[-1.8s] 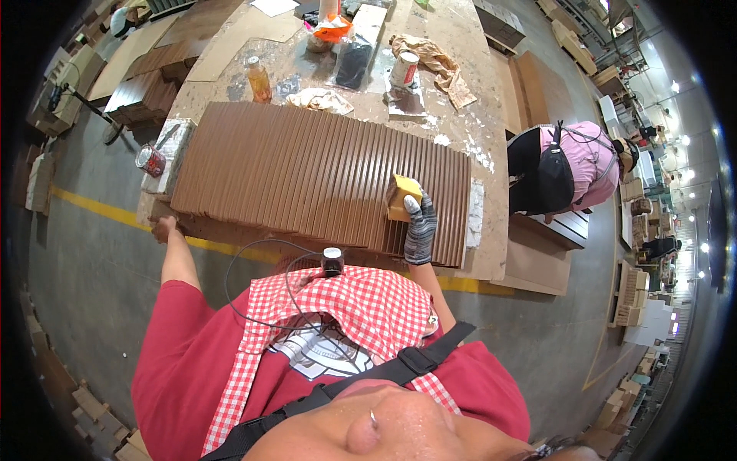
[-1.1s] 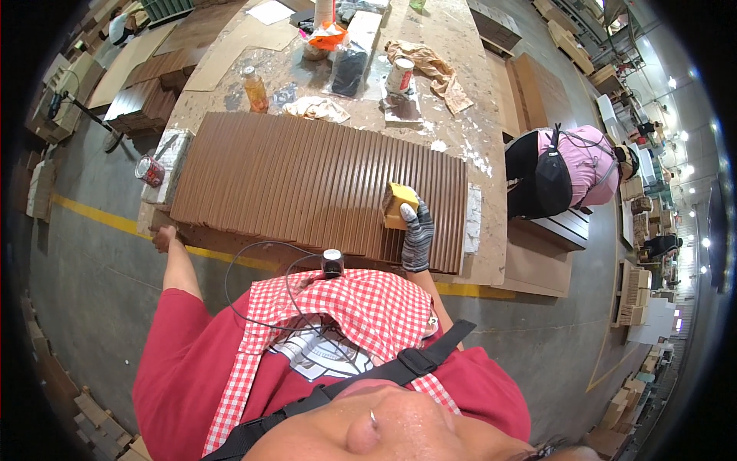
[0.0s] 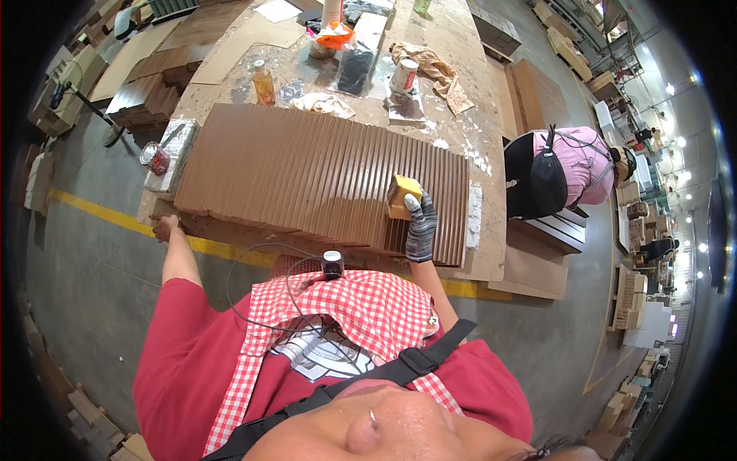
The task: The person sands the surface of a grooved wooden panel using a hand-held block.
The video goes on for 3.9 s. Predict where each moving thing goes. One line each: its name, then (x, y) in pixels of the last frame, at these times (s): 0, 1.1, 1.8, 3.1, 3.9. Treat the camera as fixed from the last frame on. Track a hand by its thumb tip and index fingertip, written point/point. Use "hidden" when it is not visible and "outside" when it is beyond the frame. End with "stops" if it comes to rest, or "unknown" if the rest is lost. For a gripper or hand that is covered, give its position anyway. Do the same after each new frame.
yellow sponge block: (402, 196) (404, 197) (405, 197) (441, 191) (420, 192)
left hand: (159, 211)/(160, 227) (153, 214)/(160, 229) (156, 212)/(162, 228) (176, 219)/(181, 231) (166, 217)/(170, 231)
right hand: (412, 199)/(414, 187) (411, 201)/(414, 188) (413, 199)/(415, 188) (453, 193)/(451, 189) (433, 195)/(431, 191)

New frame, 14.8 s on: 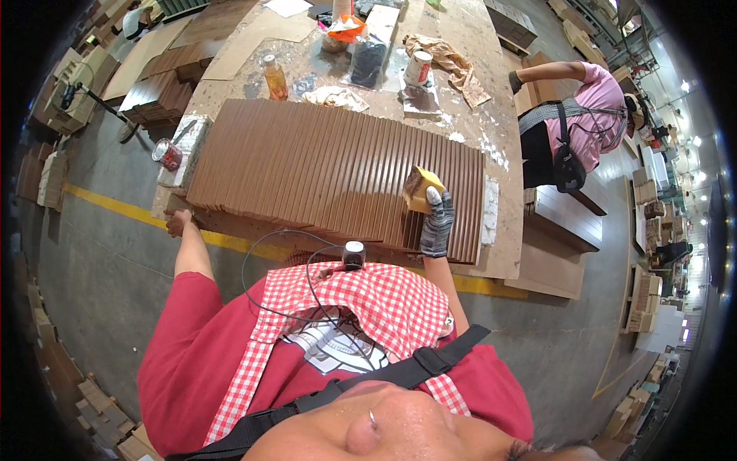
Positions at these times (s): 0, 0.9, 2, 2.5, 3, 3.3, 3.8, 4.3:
yellow sponge block: (421, 188) (421, 190) (420, 189) (419, 190) (418, 190) (420, 191) (423, 189) (455, 187)
right hand: (433, 192)/(431, 183) (432, 193)/(431, 184) (431, 193)/(430, 182) (431, 194)/(430, 184) (430, 194)/(429, 183) (431, 194)/(430, 184) (434, 193)/(431, 184) (472, 192)/(466, 179)

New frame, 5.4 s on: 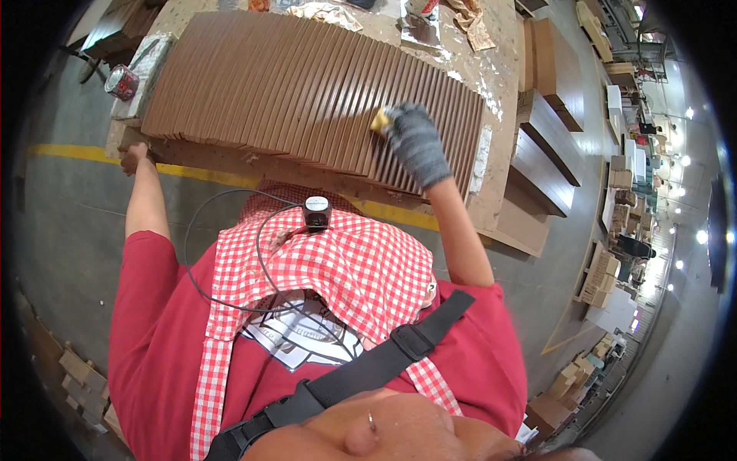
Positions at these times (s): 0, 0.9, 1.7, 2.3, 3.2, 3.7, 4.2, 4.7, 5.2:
yellow sponge block: (382, 121) (416, 91) (422, 51) (367, 134) (407, 112) (409, 113) (408, 110) (413, 117) (415, 117)
left hand: (129, 143)/(131, 161) (134, 140)/(135, 158) (133, 140)/(131, 159) (133, 141)/(130, 158) (139, 141)/(136, 153) (129, 137)/(133, 154) (145, 134)/(133, 148) (131, 143)/(133, 157) (128, 141)/(131, 156)
right hand: (391, 130)/(392, 118) (429, 88)/(425, 85) (428, 50)/(434, 41) (372, 136)/(375, 128) (421, 115)/(416, 106) (425, 118)/(417, 111) (428, 119)/(423, 108) (427, 122)/(422, 114) (431, 123)/(424, 114)

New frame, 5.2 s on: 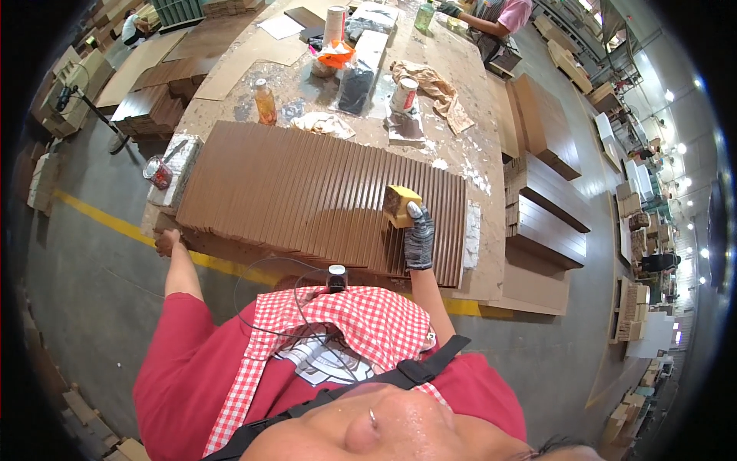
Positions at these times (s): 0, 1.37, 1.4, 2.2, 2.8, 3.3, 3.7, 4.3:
yellow sponge block: (401, 205) (414, 204) (415, 204) (413, 202) (416, 207) (414, 206) (418, 207) (418, 211)
left hand: (160, 229)/(162, 243) (169, 227)/(152, 237) (168, 226)/(155, 236) (157, 228)/(156, 242) (171, 229)/(162, 245) (171, 232)/(165, 247) (167, 232)/(164, 248) (178, 233)/(172, 243)
right hand: (414, 207)/(409, 201) (424, 203)/(420, 193) (424, 204)/(421, 193) (424, 203)/(422, 193) (429, 208)/(426, 197) (429, 208)/(426, 197) (432, 210)/(428, 200) (424, 211)/(422, 202)

